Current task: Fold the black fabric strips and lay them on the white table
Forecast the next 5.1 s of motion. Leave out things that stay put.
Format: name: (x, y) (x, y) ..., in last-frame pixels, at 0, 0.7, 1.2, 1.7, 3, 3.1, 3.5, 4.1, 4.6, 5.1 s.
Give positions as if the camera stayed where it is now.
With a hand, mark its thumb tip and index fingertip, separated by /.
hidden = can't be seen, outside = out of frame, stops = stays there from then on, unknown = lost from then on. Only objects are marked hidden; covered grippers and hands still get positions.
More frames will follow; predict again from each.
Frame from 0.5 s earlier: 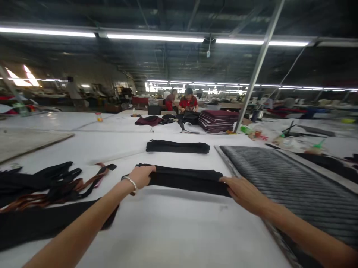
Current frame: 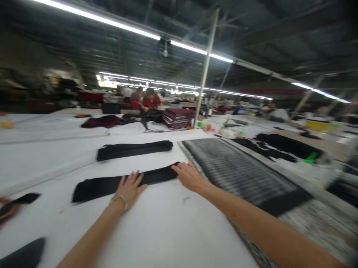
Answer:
black fabric strip: (288, 202) (306, 213) outside outside outside outside outside outside outside outside
left hand: (141, 186)/(141, 175) (226, 215)/(229, 206) (249, 219)/(251, 218) outside/(164, 262) outside outside outside outside outside outside
right hand: (179, 173)/(171, 170) (259, 224)/(252, 214) (323, 248)/(309, 232) outside/(171, 254) outside outside outside outside outside outside

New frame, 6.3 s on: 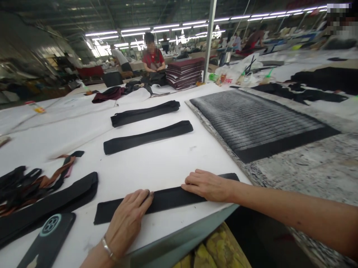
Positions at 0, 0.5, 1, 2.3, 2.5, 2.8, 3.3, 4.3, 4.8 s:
black fabric strip: (171, 198) (177, 197) (181, 198) (173, 199) (172, 198) (161, 190) (149, 135) hidden hidden
black fabric strip: (294, 142) (294, 142) (294, 142) (294, 142) (294, 142) (294, 142) (294, 142) (294, 142) (321, 136)
left hand: (136, 206)/(154, 194) (156, 202)/(169, 193) (166, 200)/(179, 192) (133, 214)/(144, 199) (120, 210)/(131, 192) (116, 207)/(126, 199) (127, 137)/(135, 132) (218, 152)/(223, 141) (240, 151)/(247, 148)
right hand: (193, 190)/(185, 190) (207, 188)/(198, 186) (222, 187)/(213, 184) (223, 187)/(209, 184) (216, 185)/(207, 180) (208, 165)/(200, 167) (183, 125)/(175, 126) (263, 155)/(255, 148) (299, 148)/(291, 147)

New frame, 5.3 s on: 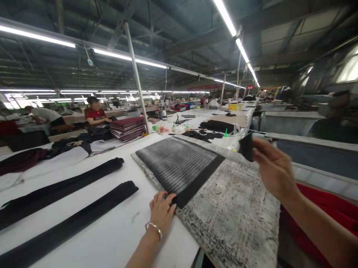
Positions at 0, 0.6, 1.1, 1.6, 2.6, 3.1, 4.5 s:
black fabric strip: hidden (171, 258) outside outside outside outside outside
left hand: (175, 204)/(176, 196) outside outside unknown
right hand: (250, 153)/(246, 144) outside/(119, 256) outside outside outside outside outside

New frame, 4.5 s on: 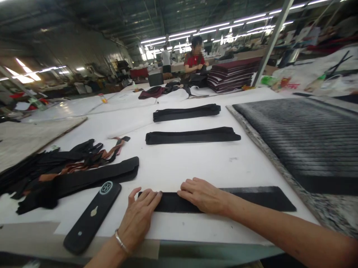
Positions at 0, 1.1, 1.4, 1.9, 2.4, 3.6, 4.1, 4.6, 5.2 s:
black fabric strip: (215, 201) (211, 205) (209, 205) (195, 204) (198, 205) (218, 209) (207, 209) (202, 204) (192, 136)
left hand: (149, 203)/(166, 193) (177, 203)/(194, 195) (177, 201)/(194, 197) (178, 202)/(195, 196) (193, 202)/(207, 197) (215, 208)/(241, 202) (225, 217)/(239, 204) (156, 209)/(160, 192) (159, 139)/(167, 136)
right hand: (187, 196)/(183, 198) (233, 201)/(221, 199) (235, 203)/(223, 200) (226, 203)/(217, 200) (249, 207)/(236, 202) (296, 216)/(268, 205) (296, 222)/(259, 210) (264, 211)/(252, 205) (244, 136)/(231, 137)

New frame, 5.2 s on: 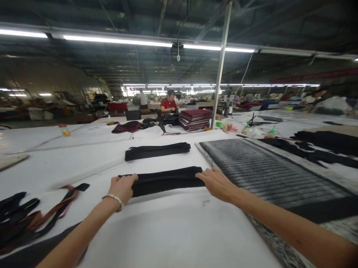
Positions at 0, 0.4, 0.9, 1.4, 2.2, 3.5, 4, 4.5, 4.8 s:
black fabric strip: (333, 210) (333, 210) (333, 210) (333, 210) (333, 210) (312, 263) outside outside outside
stack of folded black fabric strips: (163, 187) (163, 187) (161, 167) (159, 152) stops
left hand: (127, 188)/(138, 182) (145, 191)/(147, 172) (142, 170)/(144, 165) (159, 157)/(161, 150) (196, 196)/(200, 191) (232, 263)/(221, 246) outside outside outside
right hand: (209, 179)/(200, 180) (195, 179)/(185, 165) (190, 169)/(187, 162) (180, 152)/(179, 148) (281, 221)/(266, 206) (247, 260)/(232, 233) outside outside outside

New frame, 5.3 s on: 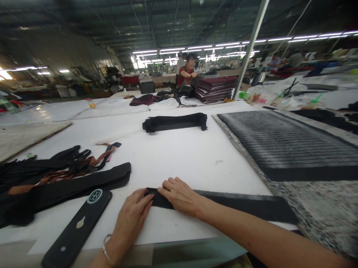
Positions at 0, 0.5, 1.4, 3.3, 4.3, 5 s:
black fabric strip: (221, 204) (212, 203) (212, 203) (193, 202) (195, 201) (206, 201)
left hand: (151, 203)/(154, 197) (148, 193)/(158, 188) (146, 195)/(166, 190) unknown
right hand: (168, 193)/(162, 193) (166, 192)/(160, 191) (180, 194)/(175, 194) (213, 198)/(205, 196) (235, 198)/(225, 195) (254, 201)/(243, 196)

